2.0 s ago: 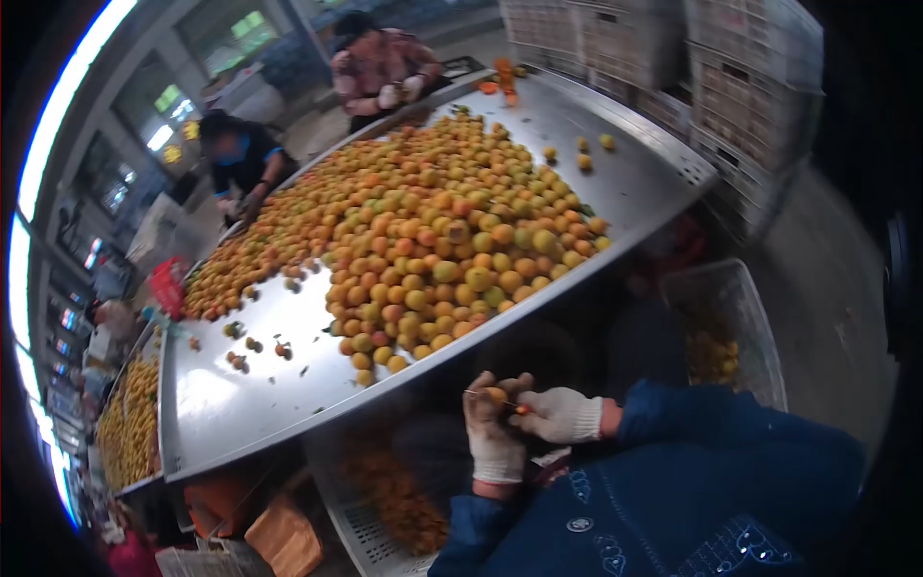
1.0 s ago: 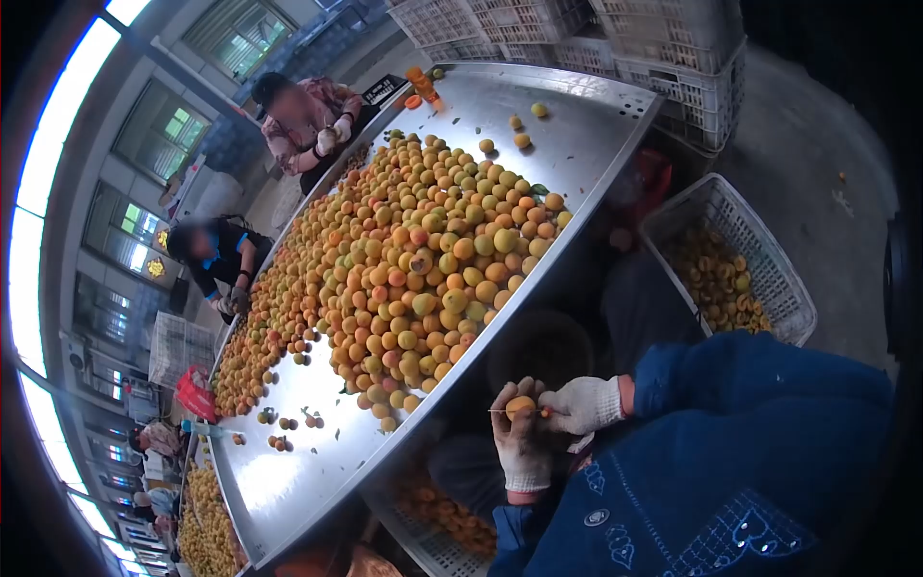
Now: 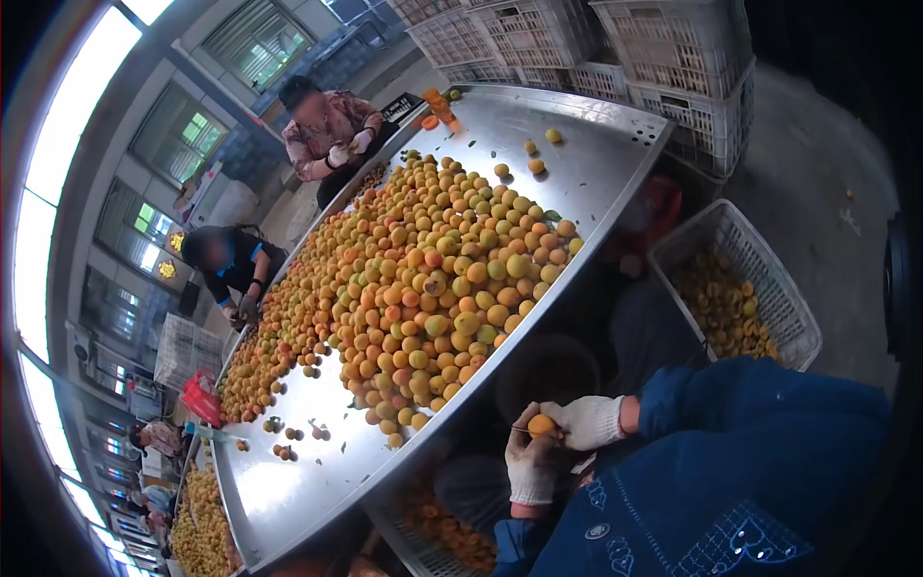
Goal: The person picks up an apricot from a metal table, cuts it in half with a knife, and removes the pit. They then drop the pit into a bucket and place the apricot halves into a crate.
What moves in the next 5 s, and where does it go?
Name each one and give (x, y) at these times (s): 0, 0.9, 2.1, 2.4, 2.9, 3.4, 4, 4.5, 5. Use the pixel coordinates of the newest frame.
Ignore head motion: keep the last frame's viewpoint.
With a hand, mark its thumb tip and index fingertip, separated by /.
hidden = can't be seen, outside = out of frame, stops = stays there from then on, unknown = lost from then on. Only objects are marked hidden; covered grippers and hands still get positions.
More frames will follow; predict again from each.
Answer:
red-handled curved knife: (549, 433) (517, 421) (531, 394) (520, 401) (514, 392) (551, 313) (507, 360) (522, 370) (527, 363)
orange apricot: (542, 427) (506, 425) (514, 435) (509, 432) (504, 428) (508, 425) (527, 429) (538, 432) (548, 433)
orange apricot half: hidden hidden (500, 430) (475, 440) hidden hidden hidden hidden hidden
left hand: (551, 432)/(538, 407) (501, 429)/(500, 415) (489, 436)/(511, 413) (462, 445)/(482, 418) (418, 490)/(407, 474) (504, 427)/(498, 405) (533, 431)/(514, 414) (546, 433)/(533, 417) (555, 432)/(540, 417)
right hand: (560, 438)/(551, 411) (515, 440)/(502, 406) (527, 429)/(531, 414) (507, 433)/(514, 425) (505, 427)/(509, 415) (505, 296)/(504, 300) (486, 371)/(472, 355) (498, 397)/(483, 372) (502, 382)/(495, 368)

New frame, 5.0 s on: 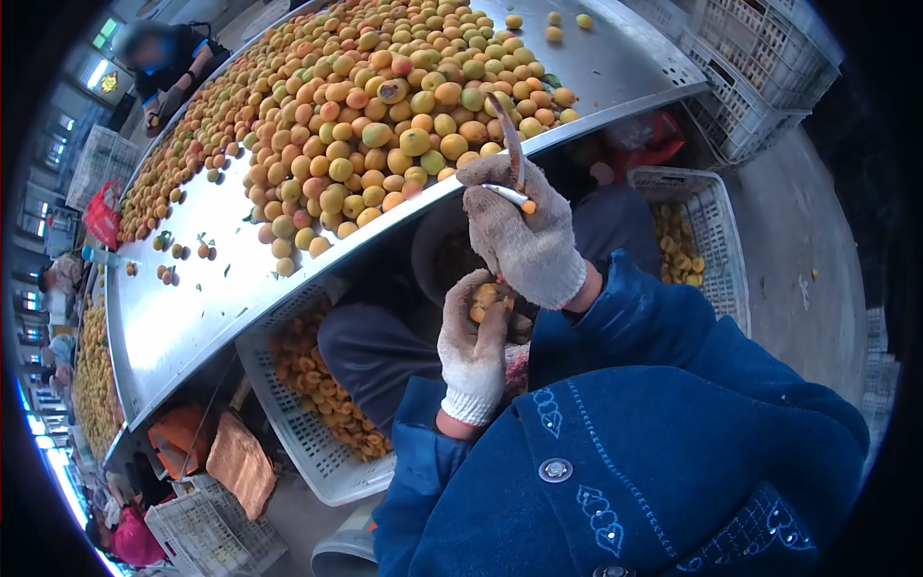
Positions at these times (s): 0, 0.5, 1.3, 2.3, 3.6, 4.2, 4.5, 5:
red-handled curved knife: (515, 188) (522, 228) (479, 242) (525, 247) (473, 277) (481, 293) (482, 293) (483, 309)
yellow-green apricot: hidden hidden (348, 203) (335, 157) (451, 281) (462, 302) (451, 294) (436, 298)
left hand: (500, 304)/(483, 278) (517, 313)/(500, 273) (493, 295)/(486, 265) (353, 178)/(328, 169) (396, 272)/(449, 248) (436, 289)/(467, 281) (414, 279)/(456, 270) (378, 289)/(449, 269)
right hand: (470, 201)/(465, 179) (502, 184)/(497, 193) (473, 282)/(473, 265) (526, 265)/(536, 276) (478, 298)/(488, 291) (481, 314)/(490, 312) (490, 276)/(502, 329) (484, 328)/(488, 340)

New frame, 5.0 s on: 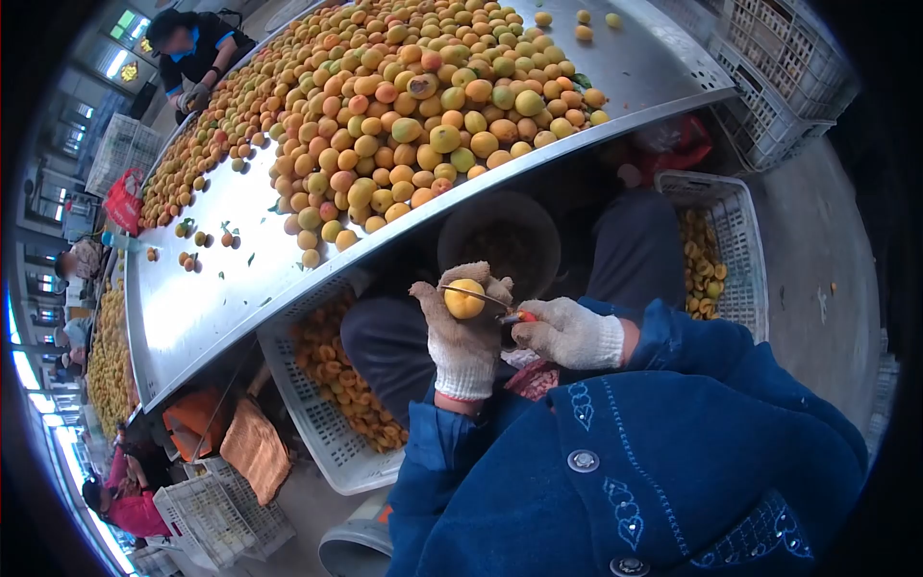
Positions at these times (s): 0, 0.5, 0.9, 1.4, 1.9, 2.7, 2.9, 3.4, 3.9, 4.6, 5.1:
red-handled curved knife: (511, 310) (507, 309) (505, 300) (490, 102) outside (418, 217) (456, 266) (501, 276) (502, 286) stops
yellow-green apricot: (464, 299) (451, 293) (448, 281) (236, 243) (130, 300) (329, 256) (391, 263) (449, 259) (472, 267) stops
left hand: (407, 286)/(478, 270) (403, 286)/(467, 262) (405, 290)/(456, 256) (224, 249)/(261, 204) (123, 308)/(145, 271) (302, 261)/(335, 220) (352, 265)/(396, 223) (415, 271)/(441, 224) (443, 274)/(487, 240) (445, 266)/(486, 239) (429, 264)/(474, 240)
right hand: (510, 330)/(513, 341) (509, 333)/(513, 332) (505, 322)/(507, 328) (481, 131)/(476, 131) (479, 8)/(475, 14) (414, 240)/(416, 253) (454, 292)/(454, 299) (498, 302)/(496, 311) (496, 309)/(498, 296) (500, 305)/(495, 280) (495, 308)/(506, 295)

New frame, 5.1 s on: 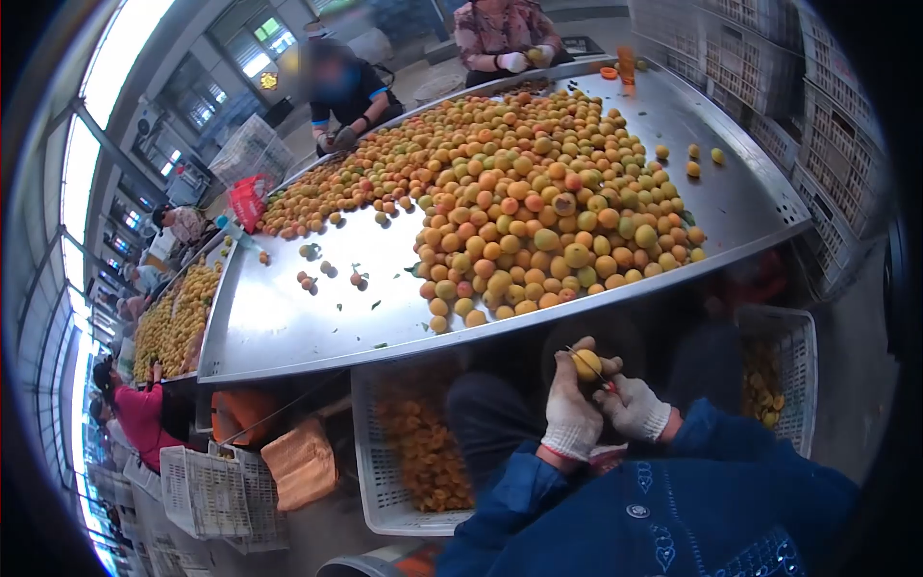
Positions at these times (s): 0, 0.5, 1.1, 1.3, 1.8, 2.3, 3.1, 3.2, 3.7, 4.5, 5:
red-handled curved knife: (603, 381) (581, 369) (575, 376) (583, 379) (588, 389) (608, 356) (592, 361) (594, 383) (596, 398) (600, 396) (606, 397)
yellow-green apricot: (586, 365) (569, 357) (552, 365) (558, 367) (564, 380) (529, 359) (535, 365) (544, 368) (571, 372) (588, 379) (582, 378)
left hand: (556, 353)/(591, 343) (551, 350)/(572, 338) (551, 358)/(559, 349) (563, 364)/(564, 348) (577, 367)/(577, 359) (532, 351)/(536, 342) (494, 356)/(545, 344) (507, 362)/(559, 347) (553, 374)/(571, 347) (556, 365)/(607, 368) (593, 381)/(587, 354)
right hand: (594, 398)/(602, 391) (578, 387)/(578, 381) (569, 393)/(568, 390) (578, 394)/(583, 385) (583, 400)/(582, 395) (598, 378)/(610, 371) (582, 384)/(586, 375) (582, 408)/(591, 396) (587, 419)/(596, 404) (589, 415)/(594, 401) (597, 414)/(609, 400)

